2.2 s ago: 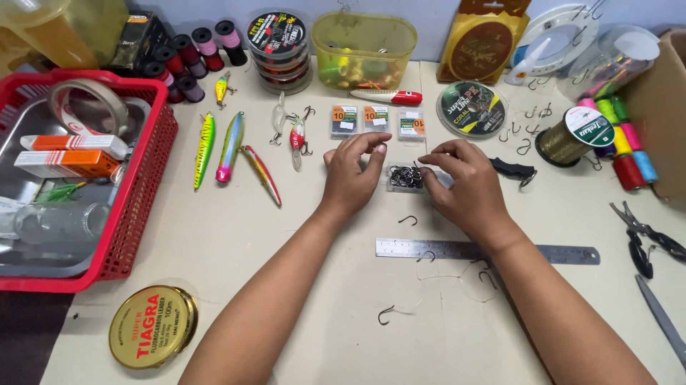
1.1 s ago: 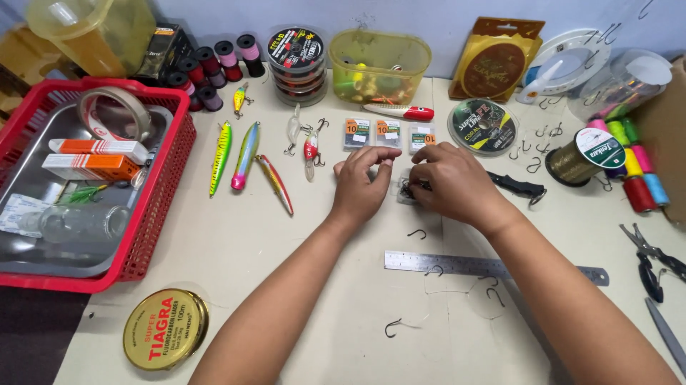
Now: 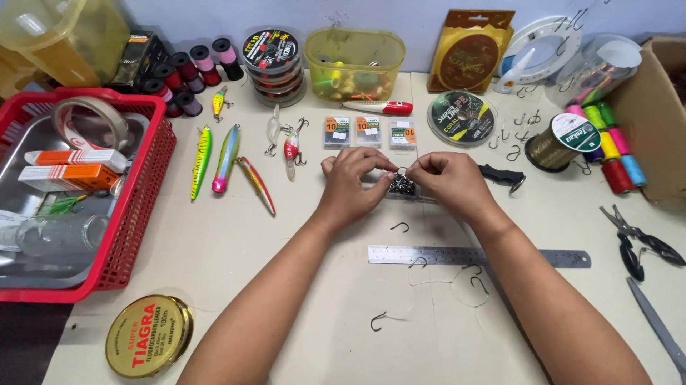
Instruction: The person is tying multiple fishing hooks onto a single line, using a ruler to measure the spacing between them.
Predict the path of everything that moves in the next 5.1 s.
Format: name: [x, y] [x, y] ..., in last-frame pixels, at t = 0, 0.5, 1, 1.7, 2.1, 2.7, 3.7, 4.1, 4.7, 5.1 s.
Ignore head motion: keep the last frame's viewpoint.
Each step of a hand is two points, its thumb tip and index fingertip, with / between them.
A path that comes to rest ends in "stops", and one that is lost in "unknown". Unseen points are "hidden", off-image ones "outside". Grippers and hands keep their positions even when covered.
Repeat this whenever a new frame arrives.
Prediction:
left hand: [390, 176]/[394, 171] [395, 179]/[400, 167] [374, 152]/[382, 149] [364, 150]/[378, 145] [364, 150]/[376, 145] [384, 172]/[391, 164] [377, 162]/[383, 155] [372, 160]/[380, 152] [387, 173]/[396, 162] [382, 170]/[390, 164]
right hand: [411, 171]/[410, 177] [409, 175]/[407, 178] [416, 178]/[412, 177] [397, 185]/[401, 184] [393, 183]/[398, 185] [403, 175]/[410, 173] [408, 176]/[407, 173] [393, 171]/[389, 169] [408, 162]/[406, 164] [412, 159]/[408, 159]

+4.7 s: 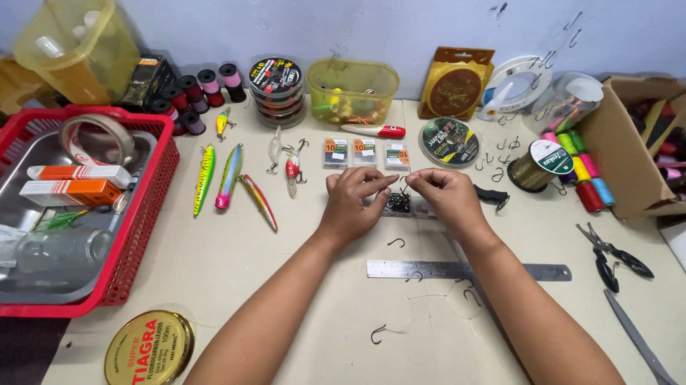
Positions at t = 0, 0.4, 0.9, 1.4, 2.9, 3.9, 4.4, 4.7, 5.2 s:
clear fishing line with tied hooks: [429, 296] [429, 296] [429, 296] [429, 296] [403, 288] [434, 286] [427, 277] stops
black fishing hook: [398, 242] [398, 242] [398, 242] [401, 233] [387, 253] stops
black fishing hook: [404, 181] [404, 180] [402, 221] hidden hidden hidden hidden hidden hidden
left hand: [388, 192]/[396, 181] [382, 189]/[390, 183] [369, 178]/[380, 171] [376, 181]/[387, 172] [382, 306]/[388, 302] [390, 288]/[397, 284] [377, 272]/[381, 267] [372, 269]/[375, 266] [369, 268]/[371, 265]
right hand: [407, 181]/[405, 183] [410, 179]/[406, 179] [410, 226]/[403, 222] [410, 239]/[404, 234] [414, 255]/[401, 244] [453, 290]/[446, 290] [446, 270]/[443, 268] [442, 267]/[440, 265] [441, 268]/[439, 266]

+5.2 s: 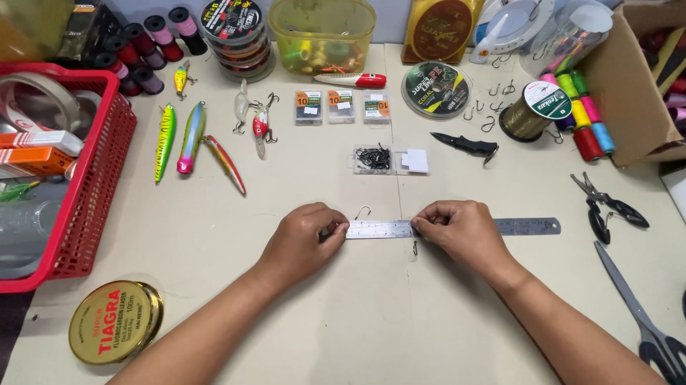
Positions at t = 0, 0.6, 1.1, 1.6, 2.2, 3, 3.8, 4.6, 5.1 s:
clear fishing line with tied hooks: [408, 235] [407, 235] [408, 235] [408, 235] [408, 234] [428, 245] [432, 259] [419, 261] [418, 262]
left hand: [342, 226]/[345, 224] [334, 225]/[336, 225] [335, 225]/[336, 224] [336, 224]/[337, 224] [336, 223]/[337, 223] [389, 215]/[400, 209] [414, 220]/[418, 212] [411, 231]/[420, 225] [413, 230]/[425, 233]
right hand: [419, 224]/[418, 222] [420, 222]/[419, 222] [417, 222]/[419, 223] [419, 222]/[418, 223] [418, 221]/[419, 223] [450, 216]/[439, 206] [431, 227]/[423, 222] [425, 219]/[422, 214] [424, 213]/[419, 205]

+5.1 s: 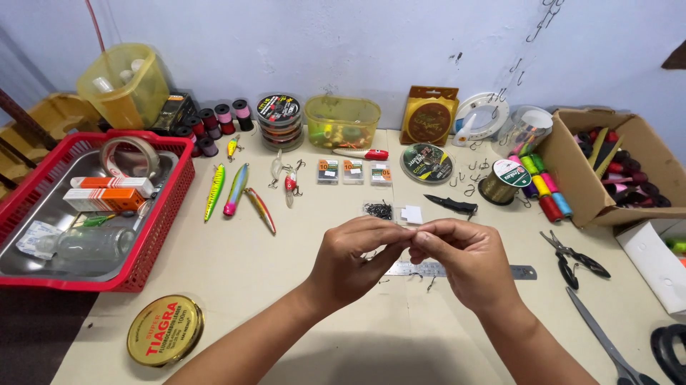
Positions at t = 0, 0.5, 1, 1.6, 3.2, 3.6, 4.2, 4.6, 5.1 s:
gold Tiagra leader line spool: [164, 330] [164, 330] [164, 330] [164, 330] [42, 380] [46, 372] stops
clear fishing line with tied hooks: [414, 272] [412, 274] [413, 275] [397, 289] hidden [513, 312] [399, 335] [398, 329] [394, 330]
left hand: [409, 238]/[416, 236] [405, 237]/[411, 237] [403, 236]/[410, 225] [366, 282]/[372, 270] outside/[33, 384] [86, 362]/[94, 342] [388, 293]/[390, 289] [384, 278]/[381, 284] [387, 287]/[387, 288]
right hand: [417, 237]/[413, 233] [413, 241]/[414, 233] [412, 232]/[406, 232] [407, 250]/[399, 248] unknown

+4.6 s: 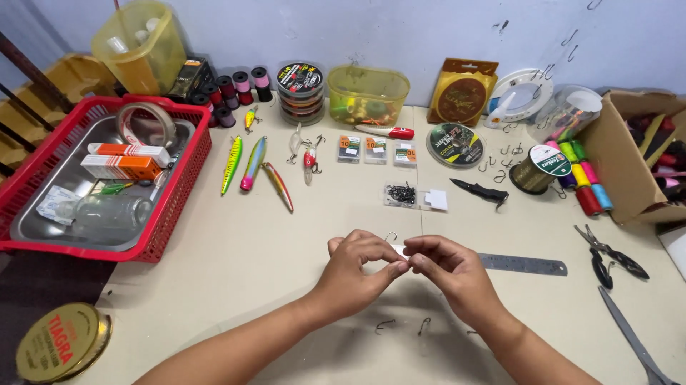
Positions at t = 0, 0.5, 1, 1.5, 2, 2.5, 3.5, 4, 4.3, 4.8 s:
clear fishing line with tied hooks: [421, 319] [417, 319] [418, 320] [418, 321] [421, 321] [420, 319] [428, 299] [406, 284] [423, 277] [454, 275]
black fishing hook: [391, 236] [391, 236] [391, 236] [391, 236] [391, 236] [391, 236] [407, 212] [405, 204] [412, 203] [452, 205]
left hand: [410, 265]/[406, 271] [412, 275]/[411, 276] [405, 267]/[401, 274] [403, 261]/[396, 271] [395, 256]/[389, 265] [391, 243]/[393, 236] [404, 208]/[410, 205] [399, 198]/[403, 194] [407, 205]/[414, 190] [452, 213]/[466, 203]
right hand: [415, 259]/[406, 246] [408, 263]/[406, 271] [401, 282]/[405, 289] [405, 278]/[407, 290] [403, 273]/[401, 277] [415, 259]/[411, 262] [425, 230]/[422, 226] [407, 217]/[404, 211] [426, 215]/[424, 208] [460, 214]/[458, 211]

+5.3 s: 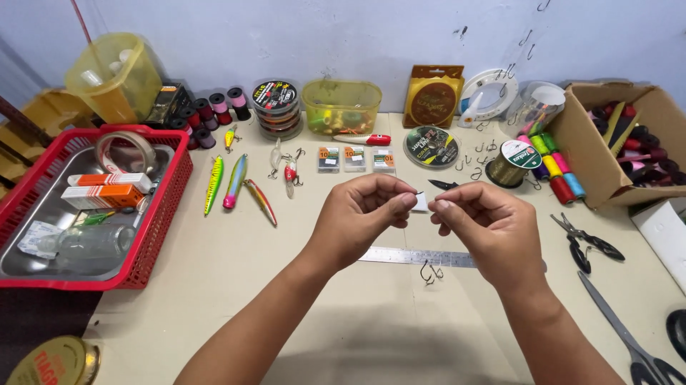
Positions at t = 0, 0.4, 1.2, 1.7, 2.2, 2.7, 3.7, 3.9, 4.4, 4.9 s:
black fishing hook: [420, 194] [425, 197] [429, 200] [425, 213] [423, 208] [418, 200] [434, 204] [434, 205] [434, 204] [425, 208]
left hand: [412, 200]/[413, 193] [420, 203]/[422, 198] [421, 206]/[422, 196] [408, 198]/[419, 184] [413, 214]/[415, 221] [412, 208]/[415, 207] [421, 208]/[428, 201] [423, 210]/[429, 206] [423, 210]/[430, 205] [412, 204]/[420, 202]
right hand: [439, 205]/[439, 202] [438, 205]/[438, 206] [440, 209]/[437, 211] [438, 212]/[432, 217] [429, 230]/[426, 234] [424, 224]/[424, 222] [442, 207]/[441, 212] [438, 210]/[438, 213] [441, 209]/[436, 209] [426, 218]/[430, 207]

